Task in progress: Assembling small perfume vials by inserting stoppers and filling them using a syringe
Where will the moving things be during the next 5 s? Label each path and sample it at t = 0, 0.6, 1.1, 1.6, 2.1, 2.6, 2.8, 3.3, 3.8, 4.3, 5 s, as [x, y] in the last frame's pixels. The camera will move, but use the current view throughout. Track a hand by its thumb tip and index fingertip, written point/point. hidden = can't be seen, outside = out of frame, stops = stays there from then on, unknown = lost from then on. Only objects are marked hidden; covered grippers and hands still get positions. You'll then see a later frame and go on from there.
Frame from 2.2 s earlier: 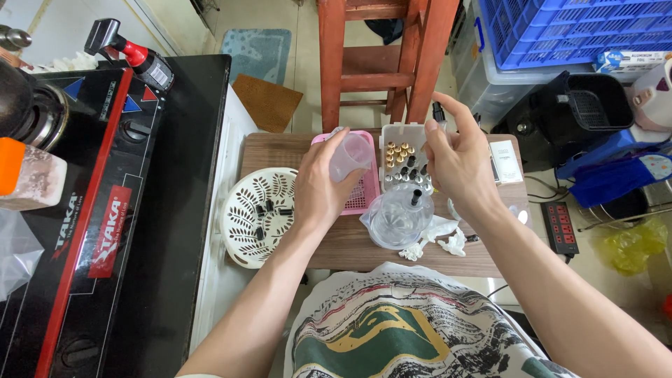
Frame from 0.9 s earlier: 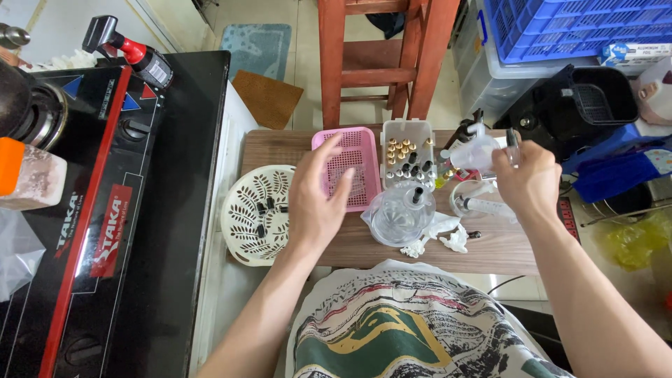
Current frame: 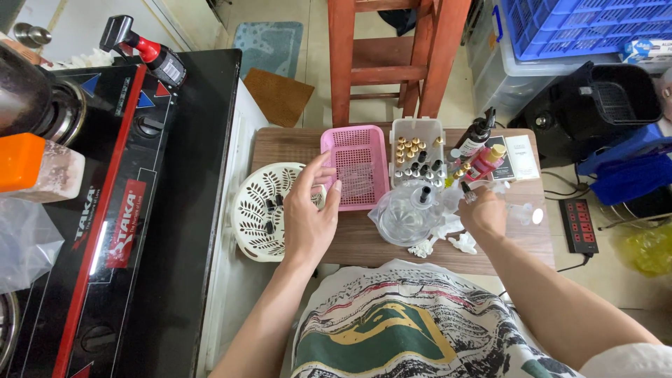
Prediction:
clear vial with black sprayer: [468, 193] [486, 191] [424, 167] [324, 176] [325, 181] [339, 177] [345, 169] [344, 169] [396, 166] [375, 177] [379, 166]
crumpled white tissue: [463, 244] [463, 244] [463, 244] [463, 244] [450, 244] [469, 230] [460, 226] [488, 197] [429, 139] [394, 159] [434, 131]
left hand: [336, 185]/[327, 153] [336, 188]/[328, 158] [434, 191]/[437, 171] [342, 192]/[326, 171] [341, 197]/[327, 177] [347, 177]/[352, 171] [354, 169]/[356, 161] [351, 170]/[352, 161] [414, 172]/[415, 155] [398, 178]/[393, 147] [391, 176]/[368, 122]
right hand: [456, 204]/[465, 197] [469, 195]/[475, 197] [411, 170]/[391, 125] [481, 240]/[483, 237] [447, 256]/[452, 246] [472, 231]/[471, 226] [474, 231]/[468, 235] [509, 187]/[498, 204] [436, 146]/[431, 129] [383, 162]/[378, 142] [445, 106]/[427, 139]

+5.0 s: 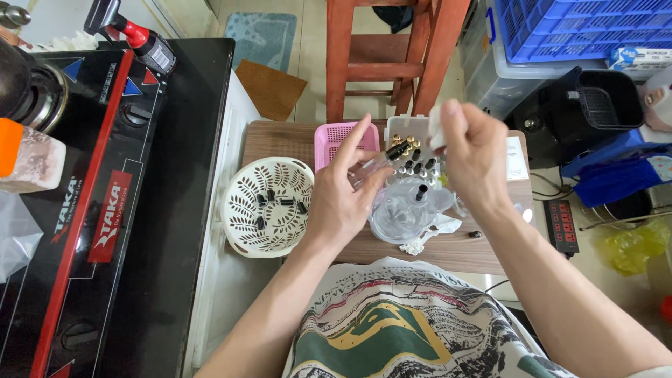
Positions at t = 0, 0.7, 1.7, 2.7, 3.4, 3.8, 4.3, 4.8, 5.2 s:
clear vial with black sprayer: [379, 162] [374, 170] [369, 168] hidden [363, 159] [377, 164] [396, 165] [390, 172] [383, 177]
crumpled white tissue: [437, 128] [402, 157] [408, 149] [351, 159] [371, 133] [419, 155] [433, 151] [425, 155] [422, 159]
left hand: [390, 172]/[369, 117] [389, 178]/[384, 122] [388, 173]/[382, 124] [379, 178]/[389, 187] [377, 156]/[383, 148] [397, 168]/[400, 146] [417, 167]/[418, 146] [412, 174]/[415, 153] [403, 178]/[406, 157]
right hand: [446, 103]/[427, 136] [392, 148]/[400, 170] [391, 143]/[392, 159] [362, 159]/[338, 137] [379, 137]/[361, 122] [400, 135]/[393, 142] [421, 143]/[406, 127] [414, 150]/[396, 139] [406, 154]/[390, 146]

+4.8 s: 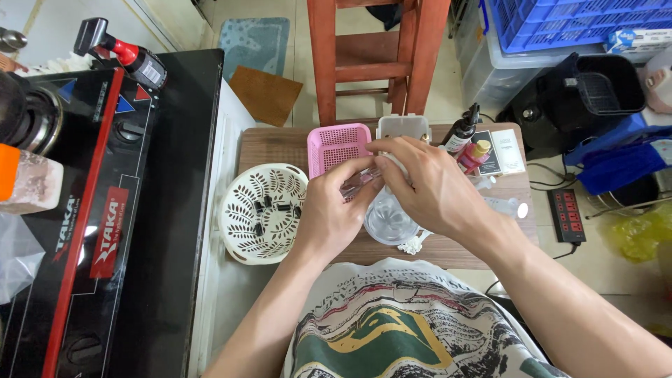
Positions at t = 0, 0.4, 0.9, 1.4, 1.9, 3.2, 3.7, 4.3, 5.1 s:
clear vial with black sprayer: [361, 181] [354, 186] [352, 188] [368, 180] [374, 152] [367, 180] [339, 162] [352, 173] [335, 179]
crumpled white tissue: [394, 163] [387, 168] [384, 170] [392, 180] hidden [373, 166] [486, 223] [447, 224] [447, 224]
left hand: [383, 182]/[385, 162] [374, 185]/[376, 166] [373, 187]/[375, 170] [383, 181]/[383, 164] [375, 150]/[379, 135] [390, 184]/[388, 165] [350, 172]/[346, 143] [364, 183]/[354, 160] [344, 186]/[341, 163]
right hand: [381, 159]/[365, 149] [373, 164]/[359, 156] [368, 163]/[360, 160] [390, 145]/[377, 160] [391, 141]/[376, 114] [373, 158]/[358, 153] [485, 231]/[486, 214] [457, 237]/[467, 238] [461, 244]/[474, 228]

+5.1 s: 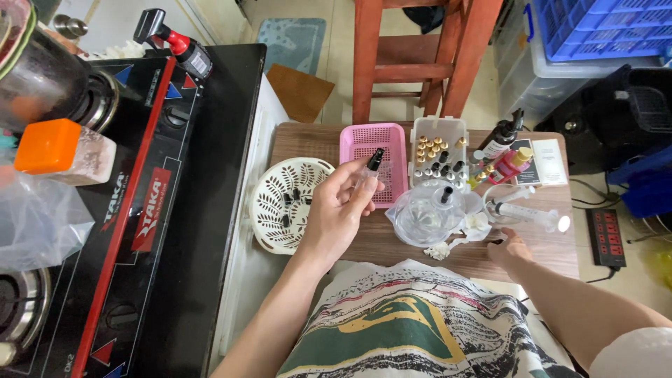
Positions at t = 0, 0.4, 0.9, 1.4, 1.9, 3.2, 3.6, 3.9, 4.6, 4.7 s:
clear vial with black sprayer: [366, 173] [367, 170] [390, 167] [399, 169] [403, 187] [411, 183] [412, 181] [412, 179] [415, 182] [418, 186]
small black vial cap: [496, 240] [492, 242] [521, 259] [540, 179] [433, 179] [453, 176] [449, 173] [457, 170] [453, 175] [455, 179]
left hand: [376, 181]/[373, 157] [375, 181]/[371, 157] [399, 174]/[396, 155] [413, 182]/[419, 154] [431, 190]/[432, 169] [434, 195]/[433, 168] [421, 185]/[428, 170] [431, 183]/[431, 164] [433, 193]/[432, 176] [435, 196]/[437, 180]
right hand: [485, 251]/[500, 236] [485, 252]/[486, 247] [507, 253]/[501, 255] [525, 174]/[519, 167] [431, 174]/[413, 155] [438, 175]/[442, 179] [436, 173]/[435, 169] [439, 169]/[443, 174] [439, 178]/[438, 176] [440, 180]/[441, 181]

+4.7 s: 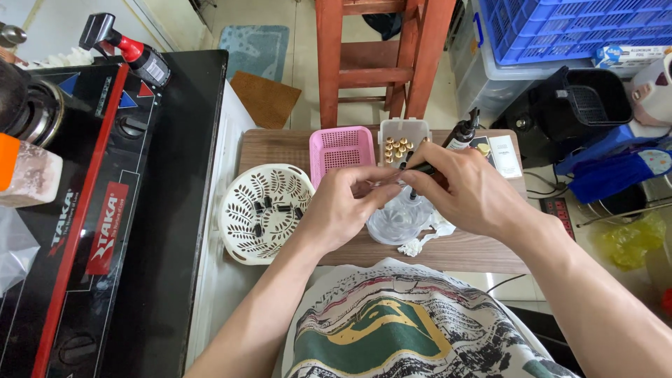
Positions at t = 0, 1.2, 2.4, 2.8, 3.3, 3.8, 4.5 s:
clear vial with black sprayer: [386, 180] [443, 146] [419, 166] stops
small black vial cap: [420, 169] [466, 134] [423, 158] stops
left hand: [403, 189]/[404, 174] [338, 179]/[334, 162] [316, 204]/[337, 205] [349, 182]/[349, 172] [357, 121]/[370, 112] [355, 108]/[368, 103] [333, 167]/[357, 158]
right hand: [407, 173]/[408, 175] [453, 137]/[455, 134] [423, 160]/[425, 155] [448, 160]/[443, 192] [397, 135]/[375, 158] [434, 104]/[408, 123] [461, 149]/[443, 132]

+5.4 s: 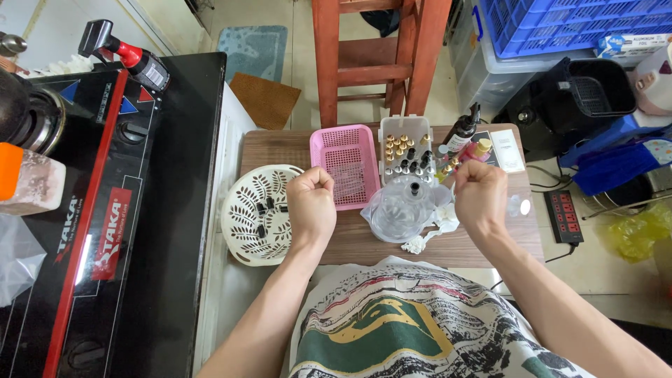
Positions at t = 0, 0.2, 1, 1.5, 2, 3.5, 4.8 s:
large clear plastic syringe: [514, 205] [514, 205] [514, 205] [492, 200] [487, 202] [594, 101] [457, 126]
left hand: [325, 194]/[336, 198] [322, 195]/[345, 182] [330, 209]/[341, 216] [436, 188]/[433, 156] [418, 193]/[427, 169] [441, 196]/[429, 191] [434, 195]/[435, 183]
right hand: [463, 185]/[450, 193] [461, 171]/[450, 167] [466, 198]/[451, 202] [498, 201]/[529, 190] [506, 202]/[521, 194] [474, 141]/[485, 95] [483, 117]/[482, 76]

